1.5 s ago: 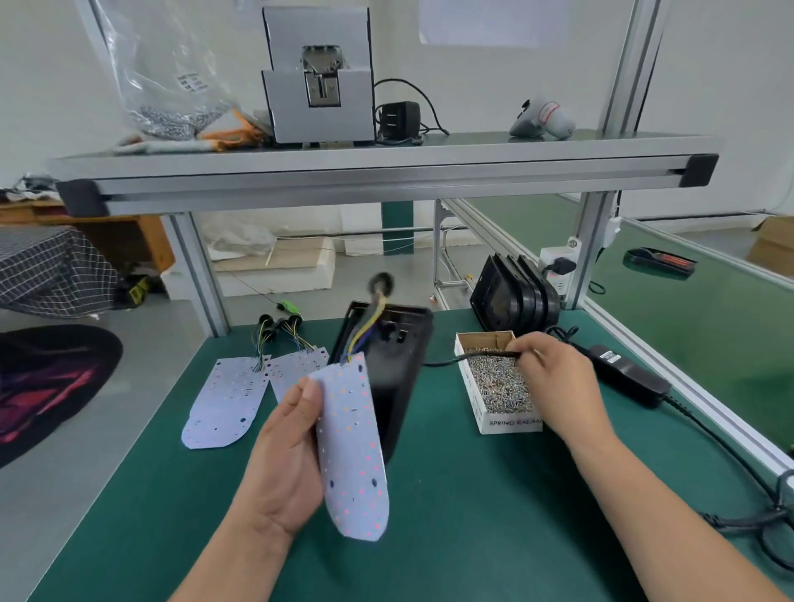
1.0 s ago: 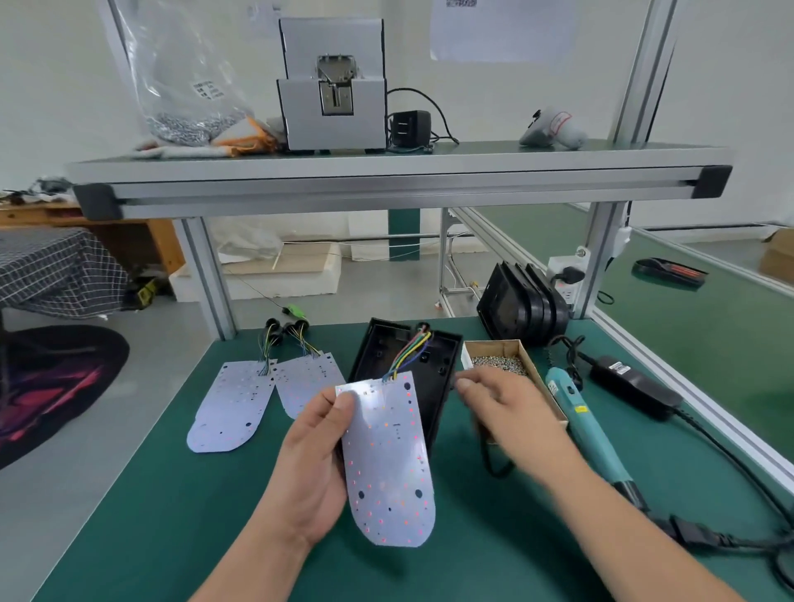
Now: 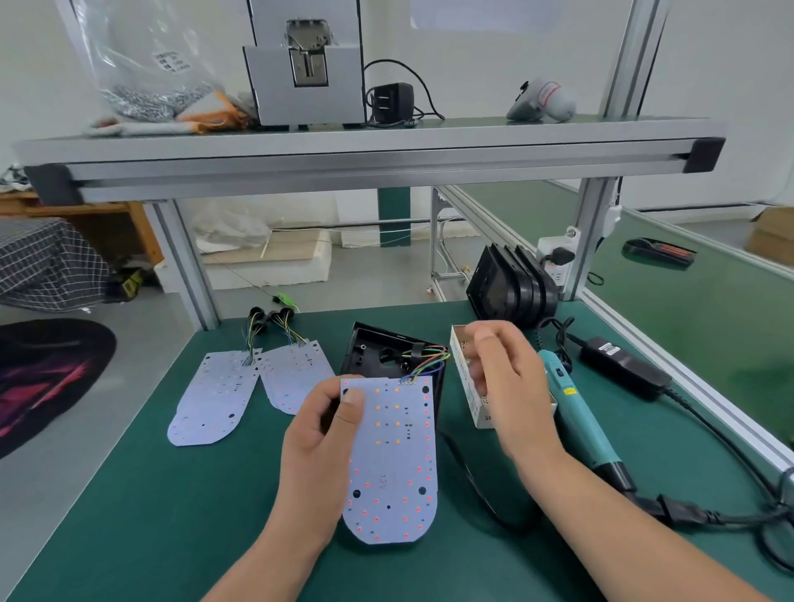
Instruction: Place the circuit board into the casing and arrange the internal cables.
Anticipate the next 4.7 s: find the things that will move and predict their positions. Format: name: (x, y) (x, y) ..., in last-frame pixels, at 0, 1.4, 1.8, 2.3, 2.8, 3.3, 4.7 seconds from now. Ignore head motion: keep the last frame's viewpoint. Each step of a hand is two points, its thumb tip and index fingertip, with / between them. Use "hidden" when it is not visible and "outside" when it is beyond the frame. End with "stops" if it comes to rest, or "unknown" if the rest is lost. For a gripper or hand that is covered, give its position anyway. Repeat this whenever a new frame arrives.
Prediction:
white LED circuit board: (390, 459) (404, 475) (406, 480) (415, 467) (433, 471) (425, 481) (434, 475)
black plastic casing: (395, 366) (376, 411) (372, 410) (370, 415) (376, 423) (380, 430) (406, 430)
left hand: (353, 392)/(365, 384) (356, 382)/(375, 385) (364, 378)/(367, 375) (371, 385)/(366, 360) (361, 378)/(377, 351) (390, 395)/(377, 340) (405, 399)/(379, 334)
right hand: (478, 335)/(462, 341) (382, 350)/(395, 329) (372, 356)/(387, 332) (385, 350)/(398, 322) (388, 348)/(382, 326) (386, 363)/(395, 350) (392, 361)/(386, 351)

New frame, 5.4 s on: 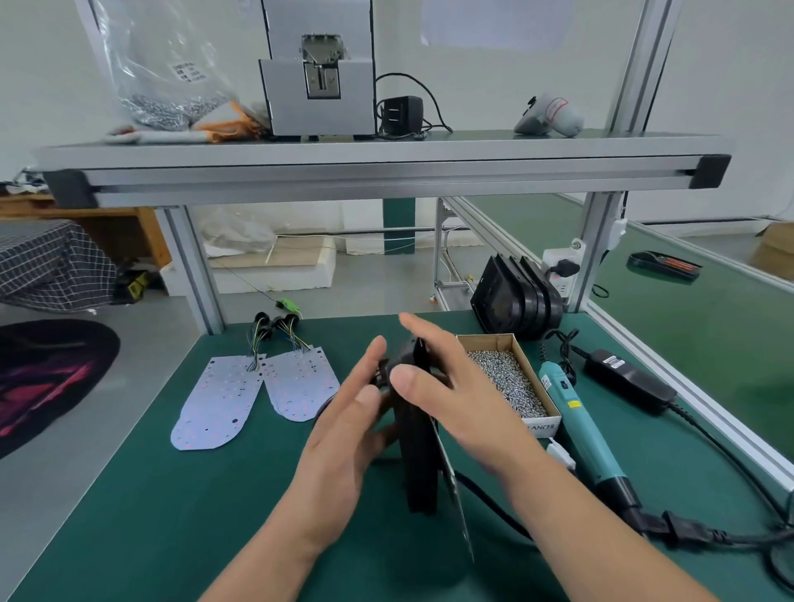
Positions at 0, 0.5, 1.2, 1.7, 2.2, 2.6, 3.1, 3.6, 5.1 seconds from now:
white LED circuit board: (452, 487) (427, 487) (395, 457) (403, 434) (392, 428) (394, 443) (394, 451) (405, 467) (386, 454)
black plastic casing: (417, 434) (385, 453) (367, 428) (396, 420) (391, 428) (395, 444) (395, 451) (408, 469) (385, 455)
black cable with white connector: (491, 504) (468, 489) (498, 521) (498, 521) (498, 521) (498, 521) (571, 478) (495, 532) (483, 531)
left hand: (384, 389)/(385, 343) (353, 378)/(340, 328) (369, 405)/(355, 362) (383, 397)/(384, 370) (381, 424)/(370, 374) (381, 427)/(377, 379) (373, 402)/(385, 388) (388, 409)/(402, 396) (367, 401)/(370, 384)
right hand: (389, 373)/(396, 315) (364, 374)/(393, 376) (395, 406)/(408, 386) (427, 386)/(428, 342) (416, 391)/(422, 343) (420, 396)/(405, 343) (394, 431)/(369, 408) (389, 412)/(377, 409) (410, 385)/(404, 368)

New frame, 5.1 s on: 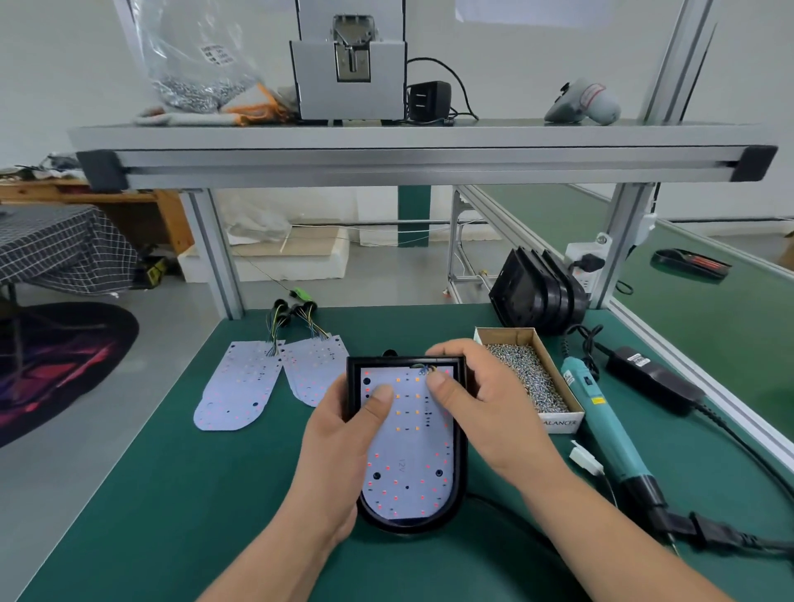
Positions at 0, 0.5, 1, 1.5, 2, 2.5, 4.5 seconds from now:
black plastic casing: (407, 443) (410, 449) (403, 441) (382, 458) (392, 475) (388, 474) (384, 478)
black cable with white connector: (509, 513) (509, 513) (509, 513) (490, 537) (482, 514) (487, 535) (506, 546)
left hand: (390, 389)/(392, 372) (387, 382)/(397, 376) (390, 387)/(400, 379) (382, 419)/(398, 413) (400, 414)/(424, 398) (392, 410)/(425, 396) (383, 426)/(409, 397)
right hand: (433, 374)/(428, 357) (430, 378)/(427, 355) (461, 347)/(434, 332) (404, 402)/(398, 391) (449, 411)/(414, 330) (439, 379)/(420, 353) (442, 383)/(431, 384)

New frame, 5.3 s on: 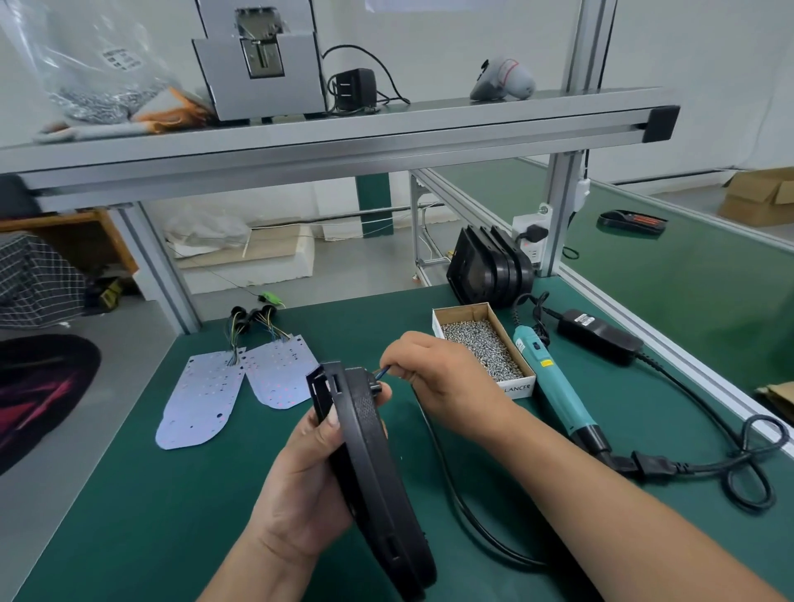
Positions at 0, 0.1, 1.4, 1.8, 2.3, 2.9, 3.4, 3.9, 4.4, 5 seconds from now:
white LED circuit board: hidden hidden hidden hidden (383, 450) (383, 456) (382, 458) (369, 444) (390, 486) (384, 476)
black plastic casing: (372, 478) (371, 479) (343, 470) (360, 465) (381, 452) (382, 456) (381, 459) (365, 442) (388, 485) (382, 475)
black cable with white connector: (465, 511) (465, 512) (464, 505) (466, 508) (480, 531) (480, 531) (480, 531) (480, 531) (510, 578) (483, 435)
left hand: (355, 427)/(375, 392) (354, 429)/(375, 395) (345, 411)/(356, 403) (350, 416)/(362, 388) (370, 399)/(366, 379) (371, 408)/(374, 388) (376, 406)/(376, 386) (349, 401)/(356, 392) (378, 429)/(373, 408) (364, 428)/(373, 413)
right hand: (417, 371)/(391, 369) (417, 372)/(389, 369) (365, 372)/(348, 356) (365, 381)/(352, 370) (382, 360)/(391, 393) (379, 367)/(378, 388) (385, 350)/(390, 394) (433, 374)/(450, 388) (547, 449)/(538, 451) (468, 499)/(456, 508)

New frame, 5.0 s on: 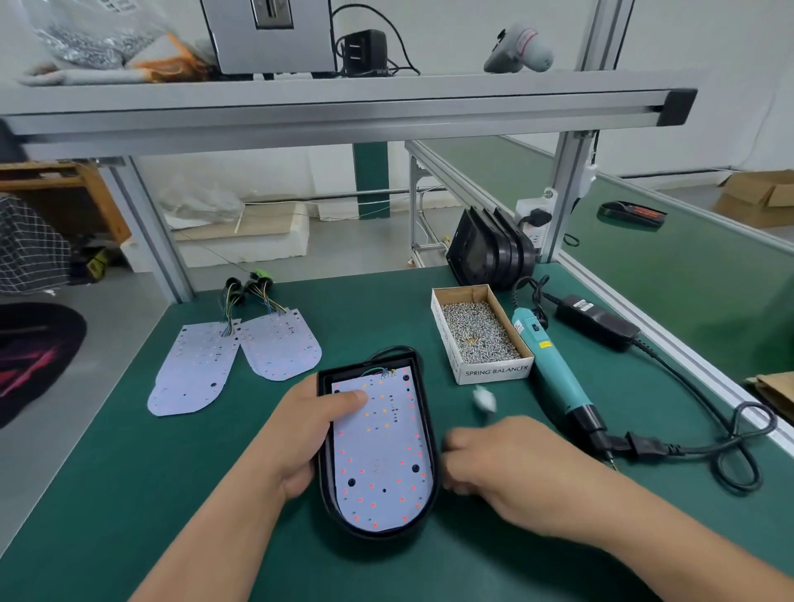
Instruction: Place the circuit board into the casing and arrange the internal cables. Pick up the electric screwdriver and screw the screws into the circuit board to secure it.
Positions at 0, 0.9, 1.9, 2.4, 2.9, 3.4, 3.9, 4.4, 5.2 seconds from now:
white LED circuit board: (381, 448) (405, 460) (416, 465) stops
black plastic casing: (378, 447) (407, 461) (420, 466) stops
teal electric screwdriver: (557, 375) (551, 367) (581, 348) (581, 344) (581, 344) (578, 348) (516, 289) (521, 309) (526, 308)
black cable with white connector: (484, 410) (508, 470) stops
small silver screws: hidden hidden hidden hidden hidden (391, 357) (393, 381) (391, 392) (388, 411)
left hand: (362, 400)/(371, 387) (381, 399)/(362, 351) (489, 351)/(496, 354) (488, 331)/(492, 335) (483, 328)/(486, 335) (400, 353)/(404, 355) (396, 381)/(418, 378) (421, 404)/(428, 390) (425, 411)/(431, 407)
right hand: (464, 472)/(452, 481) (533, 397)/(572, 386) (567, 357)/(567, 373) (570, 357)/(570, 373) (573, 355)/(568, 369) (577, 307)/(545, 342) (537, 234)/(501, 261) (551, 258)/(503, 271) (553, 258)/(500, 264)

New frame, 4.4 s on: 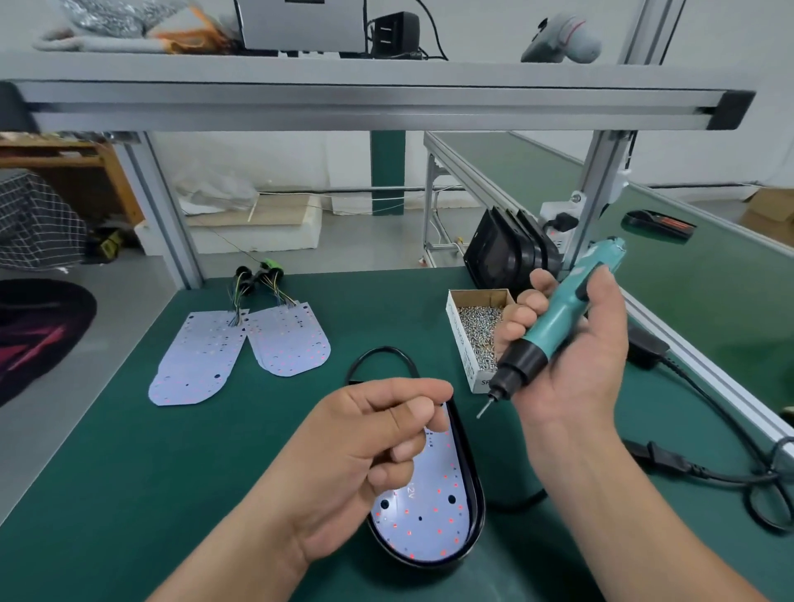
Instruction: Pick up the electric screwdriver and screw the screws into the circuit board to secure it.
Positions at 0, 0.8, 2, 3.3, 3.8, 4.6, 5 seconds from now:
teal electric screwdriver: (556, 320) (560, 320) (586, 321) (591, 320) (547, 334) (548, 336) (557, 333)
small silver screws: (407, 402) (402, 423) (452, 413) (447, 413) (390, 424) (421, 399) (422, 401)
left hand: (440, 417)/(447, 402) (444, 425)/(449, 421) (454, 435)/(452, 414) (448, 433)/(446, 415) (452, 423)/(437, 401) (414, 405)/(411, 388) (413, 413)/(417, 393)
right hand: (590, 267)/(534, 277) (593, 266)/(531, 269) (579, 272)/(574, 280) (575, 279)/(575, 286) (552, 277)/(531, 298) (549, 285)/(536, 301) (554, 283)/(542, 299)

